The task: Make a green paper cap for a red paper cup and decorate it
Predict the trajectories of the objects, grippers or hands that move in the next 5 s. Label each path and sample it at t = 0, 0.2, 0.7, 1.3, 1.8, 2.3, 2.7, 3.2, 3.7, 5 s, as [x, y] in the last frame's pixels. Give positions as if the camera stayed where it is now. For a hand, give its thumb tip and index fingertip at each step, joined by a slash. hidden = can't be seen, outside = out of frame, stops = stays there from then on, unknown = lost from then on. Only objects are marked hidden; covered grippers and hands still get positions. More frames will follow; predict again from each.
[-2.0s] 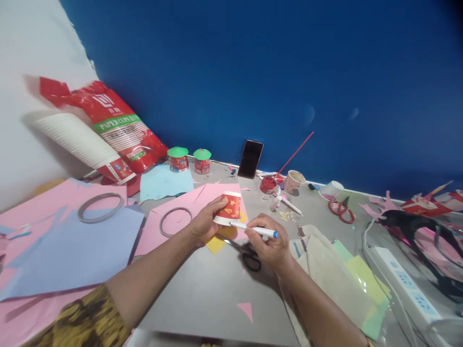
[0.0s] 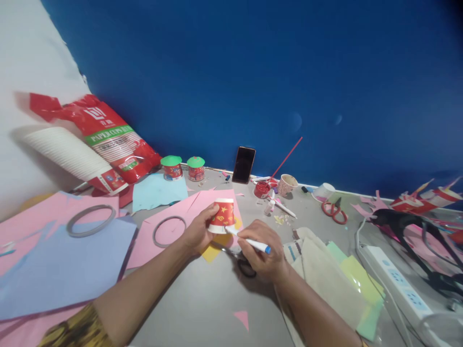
right hand: [242, 238]/[237, 242] [242, 242]/[235, 246] [240, 239]/[235, 243] [239, 239]/[234, 241] [239, 238]/[235, 237] [239, 238]/[237, 235] [234, 244]/[234, 240] [237, 244]/[232, 245] [237, 243]/[233, 244] [239, 240]/[240, 238]

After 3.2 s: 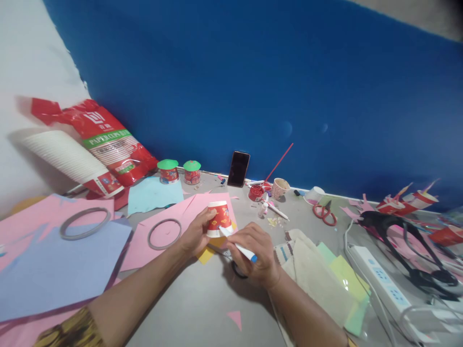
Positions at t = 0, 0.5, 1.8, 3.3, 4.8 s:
white marker with blue end: [239, 247] [239, 246] [244, 243] [249, 242] [249, 239]
right hand: [230, 244]/[225, 244] [231, 243]/[227, 243] [233, 240]/[233, 238] [243, 234]/[239, 245] [245, 233]/[242, 246]

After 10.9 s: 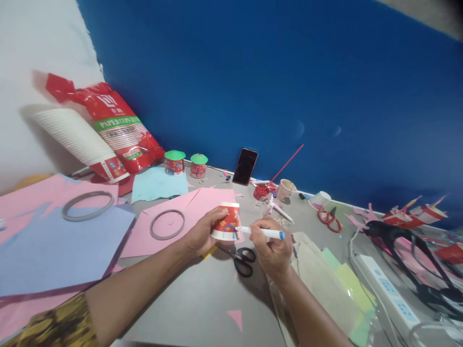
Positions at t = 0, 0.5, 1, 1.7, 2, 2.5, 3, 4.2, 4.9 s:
red paper cup: [226, 221] [226, 221] [227, 222] [226, 222] [226, 222] [228, 222] [228, 222] [226, 222] [221, 211]
white marker with blue end: [260, 232] [261, 232] [258, 233] [258, 234] [261, 232] [254, 238] [255, 237] [266, 226] [257, 203]
left hand: [231, 211]/[231, 215] [231, 211]/[231, 215] [233, 212]/[232, 212] [233, 213]/[232, 212] [233, 213]/[232, 213] [234, 214]/[232, 213] [235, 214]/[232, 213] [231, 210]/[231, 214] [221, 201]/[227, 205]
right hand: [256, 225]/[251, 237] [257, 226]/[253, 238] [254, 227]/[249, 237] [253, 226]/[248, 237] [254, 225]/[250, 234] [250, 230]/[246, 243] [250, 230]/[245, 243] [261, 219]/[259, 226] [257, 201]/[258, 203]

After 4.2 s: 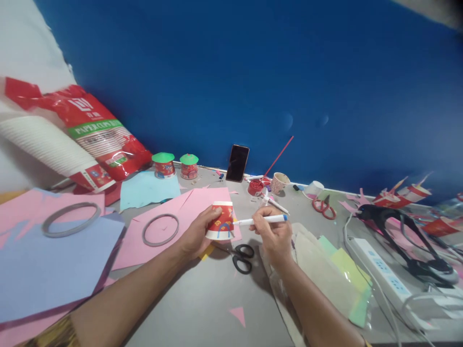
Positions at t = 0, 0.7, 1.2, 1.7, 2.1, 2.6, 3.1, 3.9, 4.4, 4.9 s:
red paper cup: [221, 221] [216, 210] [218, 210] [215, 209] [212, 208] [215, 211] stops
white marker with blue end: [261, 221] [251, 198] [295, 211] [289, 192] [256, 205] [253, 209] [249, 217] [241, 226] [242, 224] [245, 221]
left hand: [225, 208]/[226, 212] [215, 200]/[222, 203] [218, 200]/[224, 200] unknown
right hand: [255, 214]/[254, 221] [251, 197]/[252, 198] [296, 204]/[291, 209] [289, 186]/[286, 193] [255, 201]/[256, 207] [249, 204]/[248, 211] [243, 215]/[241, 219] [235, 223]/[231, 229] [236, 221]/[233, 228] [241, 218]/[237, 226]

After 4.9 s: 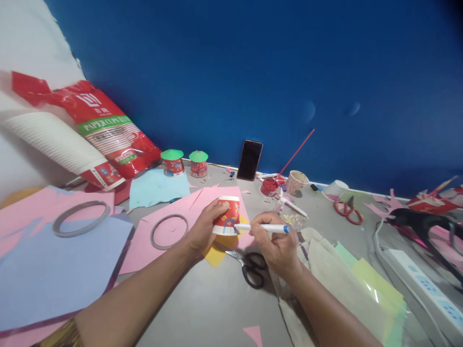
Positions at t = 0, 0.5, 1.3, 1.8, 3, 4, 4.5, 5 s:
white marker with blue end: [262, 227] [263, 228] [260, 231] [259, 232] [261, 233] [269, 220] [269, 218] [273, 211]
left hand: [232, 203]/[231, 209] [233, 203]/[229, 208] [235, 206]/[233, 210] [237, 208]/[233, 212] [237, 207]/[234, 211] [227, 198]/[233, 205] [225, 198]/[232, 201] [221, 196]/[227, 201]
right hand: [257, 224]/[252, 233] [256, 223]/[253, 232] [254, 227]/[250, 237] [252, 228]/[248, 239] [255, 226]/[252, 239] [263, 214]/[261, 223] [261, 217]/[259, 218] [265, 206]/[263, 214]

